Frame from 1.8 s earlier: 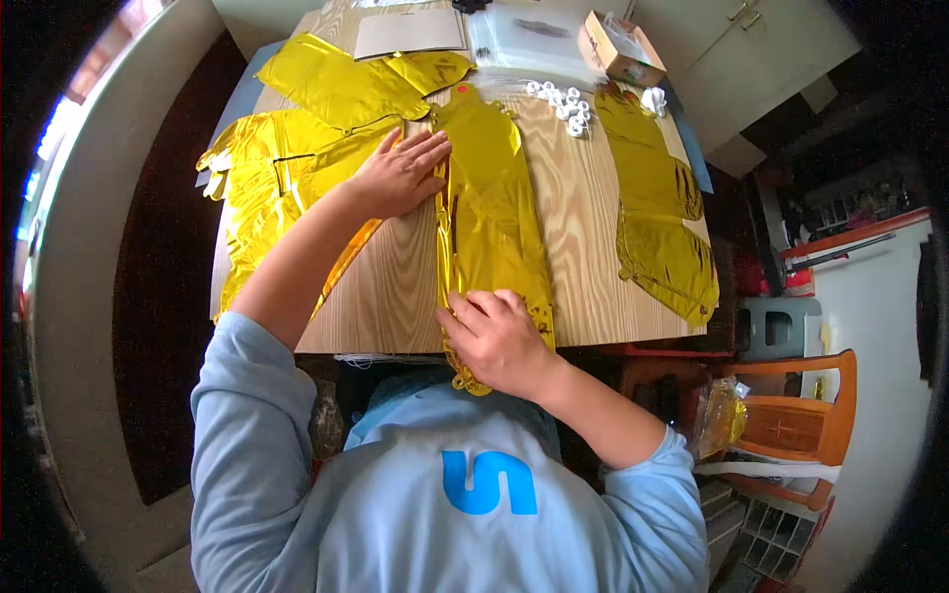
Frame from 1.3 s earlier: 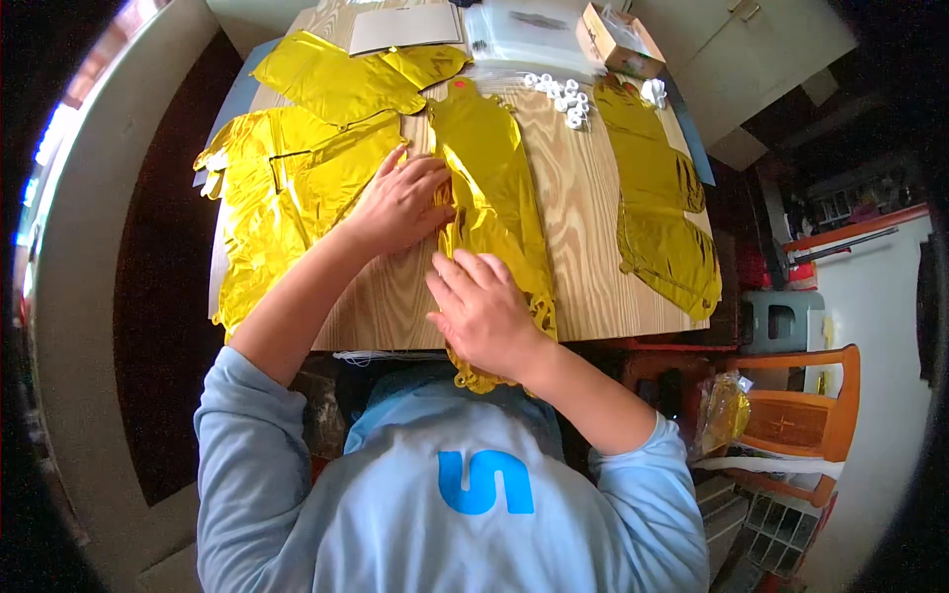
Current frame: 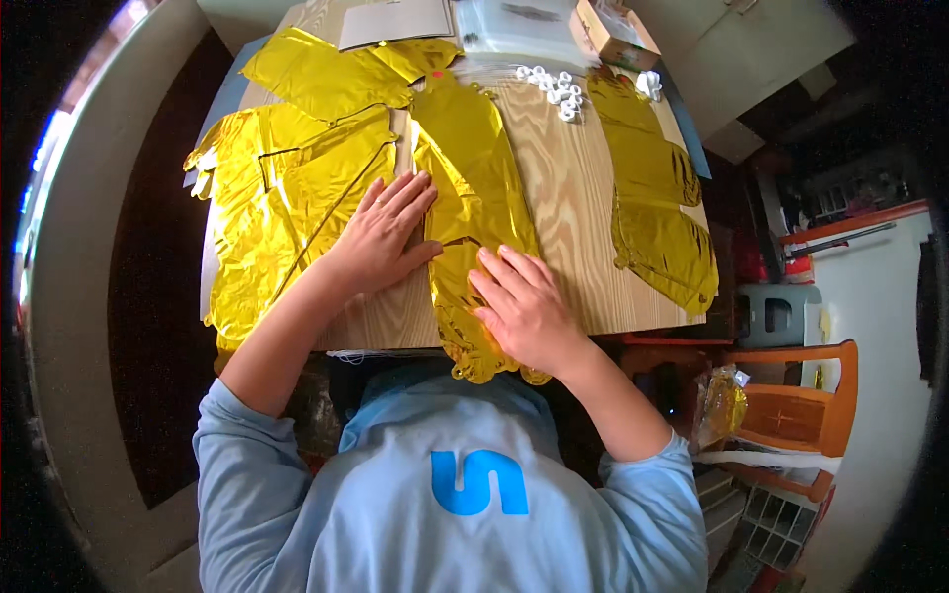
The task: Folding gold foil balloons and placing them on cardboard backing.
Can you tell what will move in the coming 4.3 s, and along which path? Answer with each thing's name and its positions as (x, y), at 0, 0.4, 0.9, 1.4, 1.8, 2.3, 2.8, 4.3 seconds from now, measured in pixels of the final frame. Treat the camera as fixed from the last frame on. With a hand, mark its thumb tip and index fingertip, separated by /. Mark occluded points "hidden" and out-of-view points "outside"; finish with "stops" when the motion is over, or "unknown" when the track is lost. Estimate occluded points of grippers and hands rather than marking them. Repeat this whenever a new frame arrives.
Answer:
left hand: (433, 246)/(434, 185) (430, 232)/(427, 167) (414, 137)/(404, 112) (425, 151)/(416, 123) (435, 192)/(426, 148) (454, 265)/(449, 202) (455, 263)/(446, 198) (432, 144)/(419, 118)
right hand: (478, 313)/(473, 273) (441, 315)/(433, 285) (439, 321)/(434, 288) (438, 322)/(432, 290) (453, 320)/(451, 284) (524, 284)/(526, 249) (522, 286)/(526, 251) (436, 313)/(433, 286)

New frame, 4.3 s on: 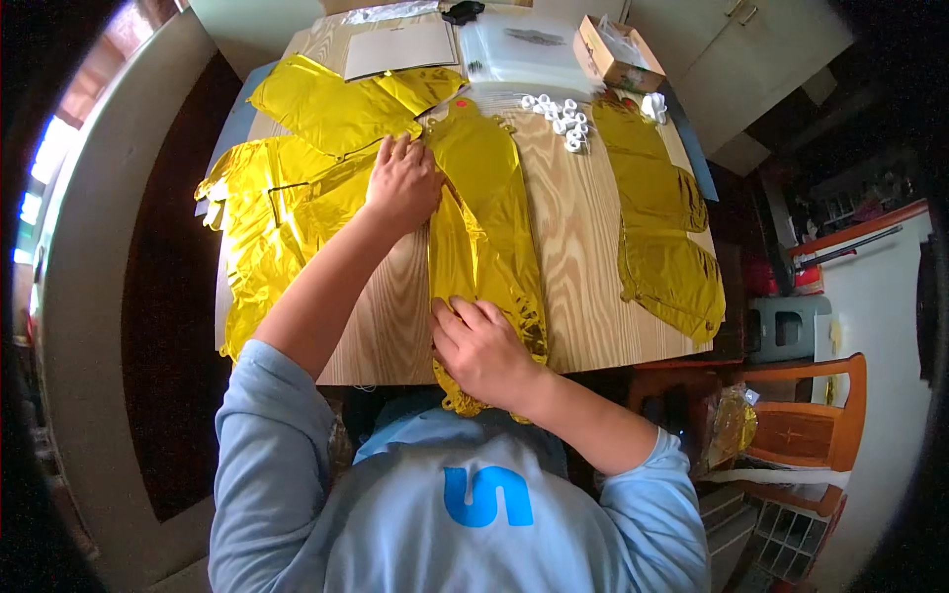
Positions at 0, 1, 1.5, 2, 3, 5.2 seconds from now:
cardboard backing card printed FALL: (400, 49) (400, 49) (400, 49) (400, 49) (401, 46) (474, 284)
left hand: (440, 178)/(426, 151) (475, 270)/(460, 207) (486, 289)/(469, 222) (482, 260)/(459, 192) (363, 62)/(361, 70) (437, 402)/(453, 367)
right hand: (445, 350)/(441, 323) (521, 311)/(524, 276) (526, 311)/(527, 279) (479, 100)/(484, 103) (443, 76)/(443, 67) (566, 328)/(541, 296)

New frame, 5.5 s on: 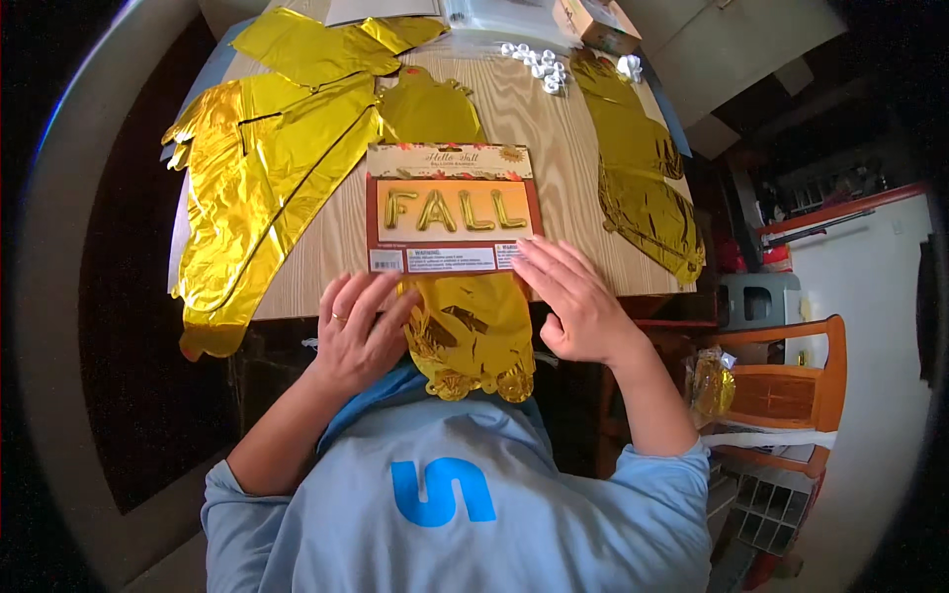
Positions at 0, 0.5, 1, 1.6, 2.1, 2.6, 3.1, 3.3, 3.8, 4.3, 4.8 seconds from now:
folded gold foil balloon bundle: (460, 279) (458, 292) (465, 316) (461, 307) (454, 236) (435, 240) (555, 146) (527, 203) (487, 232) (523, 242) (491, 270)
cardboard backing card printed FALL: (454, 208) (459, 220) (458, 236) (451, 232) (453, 230) (442, 230) (518, 187) (505, 234) (481, 254) (507, 254) (480, 247)
left hand: (397, 322)/(413, 290) (394, 310)/(408, 273) (406, 320)/(418, 295) (398, 307)/(401, 294) (410, 298)/(384, 232) (388, 325)/(400, 305) (442, 306)/(448, 257) (460, 353)/(473, 292) (430, 328)/(460, 291) (419, 286)/(443, 249) (390, 288)/(426, 263)
right hand: (550, 305)/(519, 261) (517, 312)/(508, 293) (525, 323)/(516, 302) (523, 294)/(524, 273) (465, 325)/(473, 311) (453, 313)/(450, 281) (597, 244)/(578, 231) (549, 286)/(527, 276) (573, 299)/(567, 306) (566, 308)/(559, 256) (532, 313)/(508, 298)

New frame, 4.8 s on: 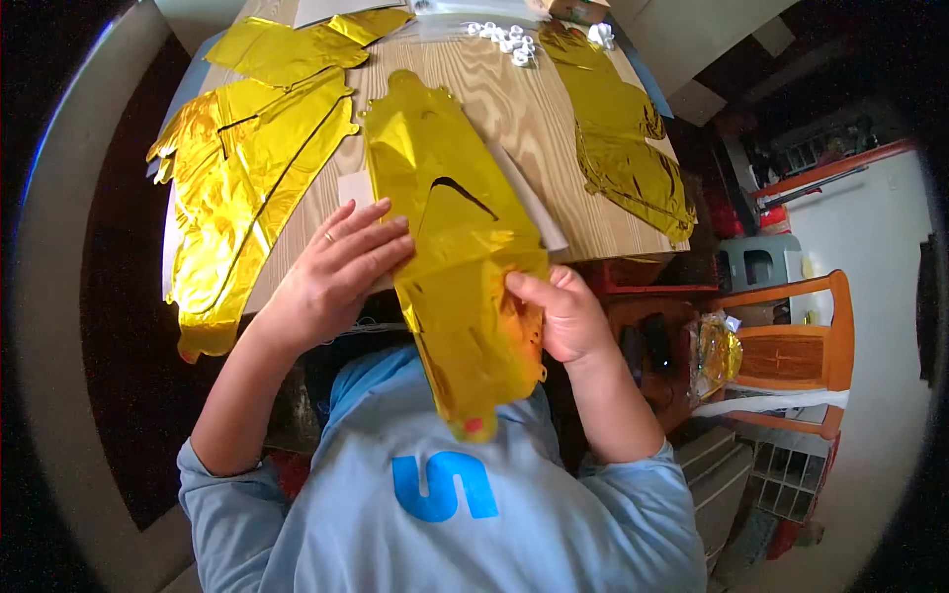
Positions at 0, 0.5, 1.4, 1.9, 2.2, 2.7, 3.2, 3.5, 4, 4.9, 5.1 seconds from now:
folded gold foil balloon bundle: (457, 230) (442, 236) (433, 239) (435, 230) (431, 207) (422, 203) (423, 197) (420, 196) (414, 206) (447, 88) (432, 142)
cardboard backing card printed FALL: (452, 215) (432, 235) (437, 213) (438, 211) (437, 210) (430, 211) (433, 208) (431, 207) (431, 222) (463, 81) (444, 162)
left hand: (372, 268)/(404, 239) (364, 330)/(401, 252) (405, 304)/(415, 268) (405, 297)/(412, 265) (399, 294)/(410, 264) (398, 299)/(406, 273) (392, 287)/(404, 272) (391, 290)/(400, 278) (384, 309)/(393, 289) (352, 143)/(372, 109) (373, 238)/(395, 216)
right hand: (515, 279)/(490, 267) (494, 303)/(483, 300) (483, 294)/(474, 291) (490, 291)/(488, 288) (519, 282)/(527, 255) (490, 278)/(479, 247) (489, 275)/(480, 245) (492, 275)/(479, 247) (490, 281)/(475, 255) (562, 143)/(560, 101) (525, 212)/(518, 186)

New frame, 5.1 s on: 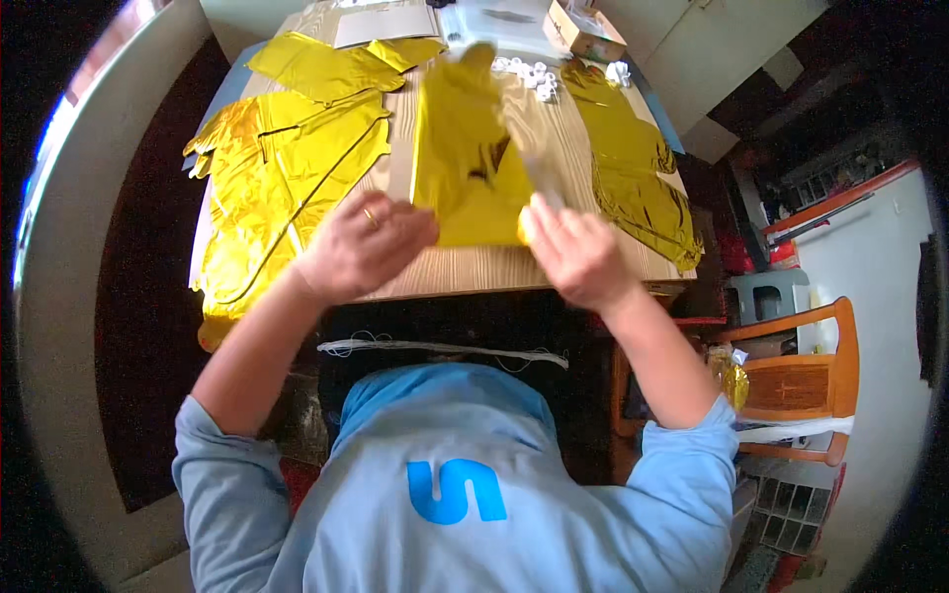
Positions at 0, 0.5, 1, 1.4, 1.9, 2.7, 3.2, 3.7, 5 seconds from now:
folded gold foil balloon bundle: (470, 160) (469, 190) (473, 184) (480, 181) (479, 188) (479, 188) (471, 196) (482, 184) (467, 226)
cardboard backing card printed FALL: (472, 185) (476, 219) (479, 216) (479, 216) (479, 216) (479, 216) (541, 166) (487, 257) (461, 308)
left hand: (404, 248)/(427, 229) (410, 296)/(438, 264) (420, 275)/(440, 247) (499, 235)/(534, 198) (489, 158)/(501, 108) (476, 330)/(488, 266) (461, 301)/(479, 262) (477, 286)/(493, 246) (486, 292)/(510, 229)
right hand: (543, 234)/(538, 210) (524, 284)/(514, 241) (458, 320)/(431, 278) (461, 318)/(428, 278) (468, 313)/(434, 269) (555, 283)/(581, 303) (589, 206)/(587, 214) (569, 281)/(568, 292) (518, 313)/(507, 298)

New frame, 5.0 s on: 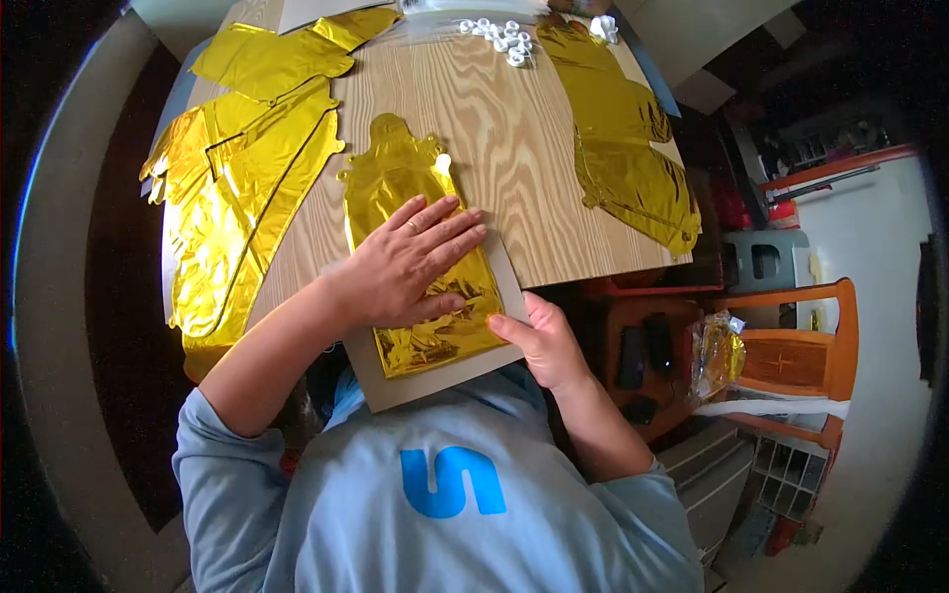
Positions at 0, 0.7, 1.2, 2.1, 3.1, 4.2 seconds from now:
folded gold foil balloon bundle: (418, 252) (433, 227) (438, 188) (442, 181) (447, 172) (448, 170)
cardboard backing card printed FALL: (433, 314) (442, 268) (446, 234) stops
left hand: (457, 298)/(480, 226) (354, 318)/(348, 278) (399, 299)/(406, 251) (395, 296)/(409, 251) (404, 279)/(426, 241) (389, 222)/(385, 191)
right hand: (494, 317)/(482, 298) (510, 287)/(500, 279) (529, 283)/(543, 254) (498, 293)/(498, 261) (495, 277)/(492, 259) (525, 258)/(523, 272)

